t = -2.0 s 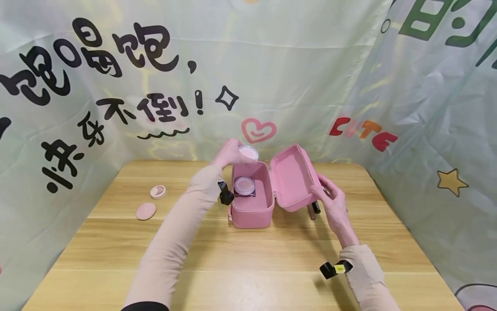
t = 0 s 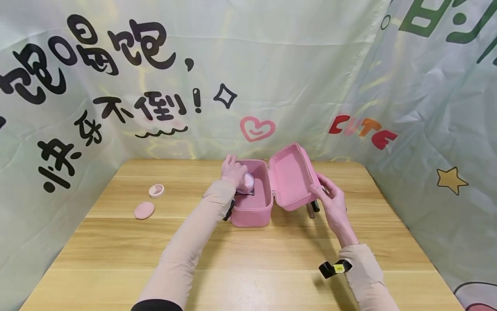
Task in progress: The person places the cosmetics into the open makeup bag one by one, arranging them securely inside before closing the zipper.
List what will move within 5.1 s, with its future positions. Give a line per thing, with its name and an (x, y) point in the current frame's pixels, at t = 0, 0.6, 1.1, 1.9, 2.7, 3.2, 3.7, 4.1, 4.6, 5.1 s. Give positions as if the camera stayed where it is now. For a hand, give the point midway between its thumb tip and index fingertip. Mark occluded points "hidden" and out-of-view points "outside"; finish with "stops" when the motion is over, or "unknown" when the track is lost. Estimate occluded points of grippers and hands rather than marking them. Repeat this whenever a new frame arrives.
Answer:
left hand: (248, 184) (245, 183) (247, 184) (236, 153) (176, 157) (160, 177) (156, 189) (157, 192) stops

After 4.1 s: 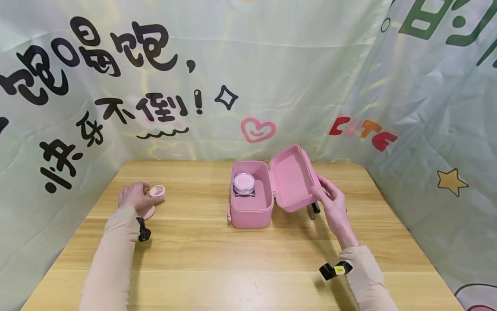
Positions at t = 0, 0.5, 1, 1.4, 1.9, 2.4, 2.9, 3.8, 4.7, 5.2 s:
small white round compact: (157, 191) (157, 191) (157, 191) (158, 190) (167, 182) (178, 176) (192, 171) (224, 162) (243, 165) (245, 170)
left hand: (158, 193) (161, 194) (161, 194) (162, 192) (171, 185) (182, 178) (196, 173) (229, 165) (248, 169) (249, 174)

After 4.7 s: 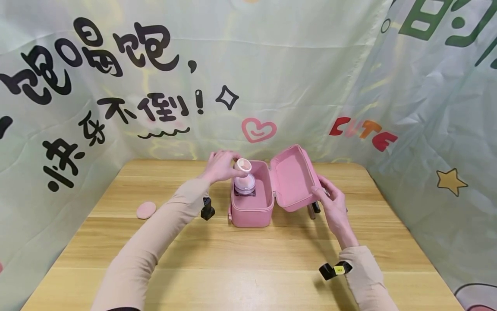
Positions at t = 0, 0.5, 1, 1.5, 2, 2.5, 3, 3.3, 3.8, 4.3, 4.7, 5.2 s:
small white round compact: (244, 165) (245, 170) (244, 175) stops
left hand: (249, 168) (250, 173) (249, 178) (246, 181) (245, 182) (245, 182) (249, 174) (245, 163) (217, 154) (189, 164) (172, 176) (150, 206)

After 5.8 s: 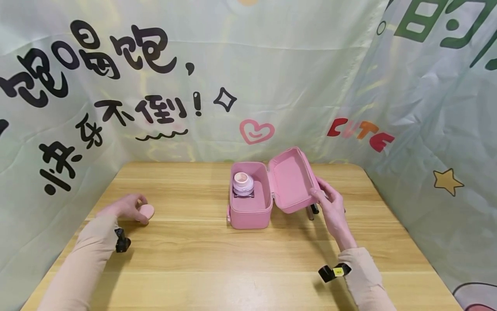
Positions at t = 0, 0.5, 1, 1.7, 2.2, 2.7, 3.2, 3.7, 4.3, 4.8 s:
pink powder puff: (145, 212) (145, 212) (155, 204) (177, 185) (198, 172) (224, 164) (245, 165) (254, 172) (258, 176) (258, 179)
left hand: (147, 215) (148, 216) (159, 206) (183, 187) (204, 176) (229, 166) (250, 167) (258, 176) (266, 177) (262, 180)

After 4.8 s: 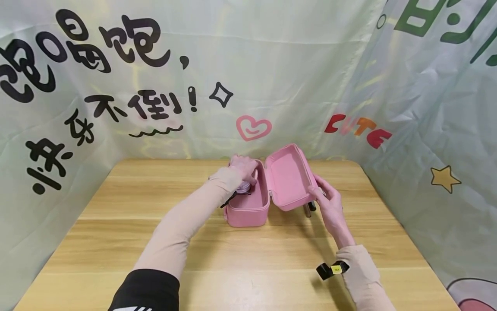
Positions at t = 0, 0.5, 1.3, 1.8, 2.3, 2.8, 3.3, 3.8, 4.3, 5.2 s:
pink makeup bag: (257, 195) (257, 195) (257, 195) (256, 194) (256, 194) (256, 194) (256, 194) (257, 194) (255, 193) (246, 192)
round lilac blush compact: (243, 186) (243, 186) (243, 186) (243, 186) (243, 186) (243, 186) (243, 186) (243, 186) (234, 186) (225, 193)
small white round compact: (237, 175) (237, 175) (237, 175) (237, 175) (237, 175) (237, 175) (237, 175) (237, 175) (230, 179) (221, 187)
pink powder puff: (255, 176) (257, 180) (256, 179) (256, 179) (256, 179) (256, 179) (256, 179) (256, 179) (249, 180) (235, 181)
left hand: (259, 177) (257, 178) (257, 174) (246, 166) (237, 160) (236, 158) (235, 160) (235, 161) (231, 166) (217, 179)
right hand: (316, 181) (316, 180) (316, 180) (316, 180) (316, 181) (317, 181) (316, 183) (288, 221) (279, 214) (276, 201)

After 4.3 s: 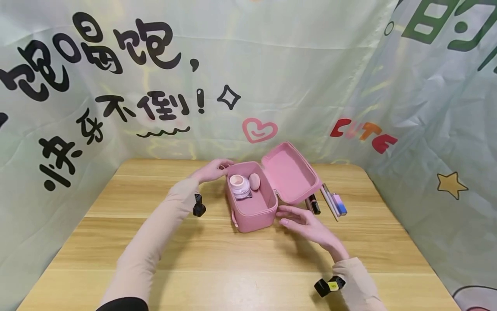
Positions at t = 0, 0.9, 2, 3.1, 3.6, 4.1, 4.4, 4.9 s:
pink makeup bag: (260, 195) (252, 193) (247, 195) (244, 197) (244, 197) (243, 197) (243, 197) (239, 197)
round lilac blush compact: (241, 187) (232, 193) (229, 204) (230, 209) (230, 209) (233, 212) (234, 212) (239, 212)
small white round compact: (236, 181) (227, 188) (226, 204) (229, 210) (230, 210) (234, 214) (234, 214) (241, 214)
pink powder puff: (255, 181) (241, 183) (227, 193) (224, 199) (224, 199) (224, 202) stops
left hand: (236, 167) (223, 180) (219, 195) (218, 202) (218, 204) (223, 212) (223, 212) (232, 217)
right hand: (284, 216) (281, 203) (281, 195) (280, 191) (281, 194) (281, 192) (281, 192) (277, 189)

